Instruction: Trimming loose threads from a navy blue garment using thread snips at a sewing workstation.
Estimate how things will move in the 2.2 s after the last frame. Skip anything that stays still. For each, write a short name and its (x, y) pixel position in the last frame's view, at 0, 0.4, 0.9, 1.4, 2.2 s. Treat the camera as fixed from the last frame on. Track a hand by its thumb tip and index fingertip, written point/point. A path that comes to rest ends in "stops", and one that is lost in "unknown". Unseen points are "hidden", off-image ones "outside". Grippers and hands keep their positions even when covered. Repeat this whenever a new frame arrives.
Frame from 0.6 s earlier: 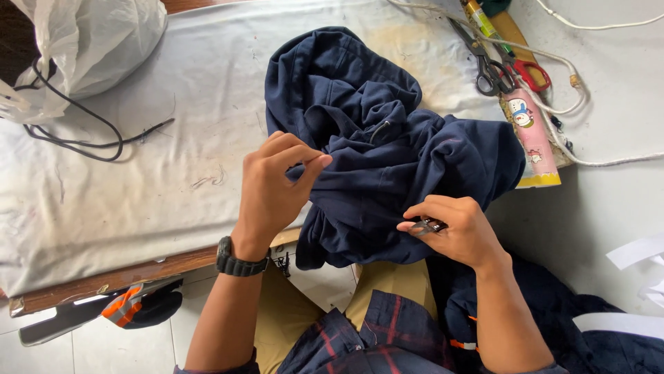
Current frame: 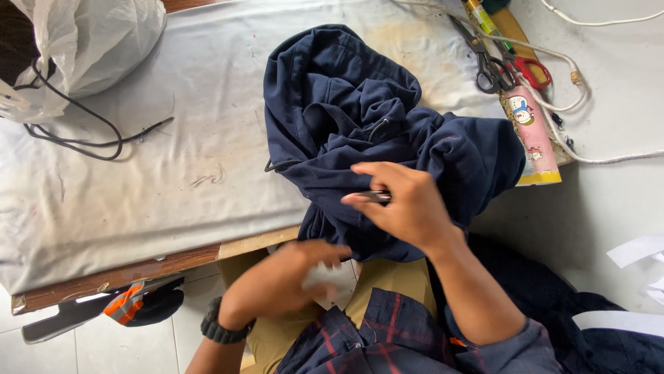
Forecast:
navy blue hooded garment: (384, 154) (388, 159) (421, 162) (360, 110) (352, 137)
small black thread snips: (375, 196) (384, 194) (577, 44) (458, 97) (353, 143)
left hand: (325, 292)/(350, 250) (297, 177)/(284, 130) (323, 182)/(301, 165) (182, 128)/(171, 136) (220, 167)/(195, 144)
right hand: (347, 199)/(356, 169) (355, 195)/(354, 197) (536, 39)/(523, 48) outside (340, 149)/(344, 137)

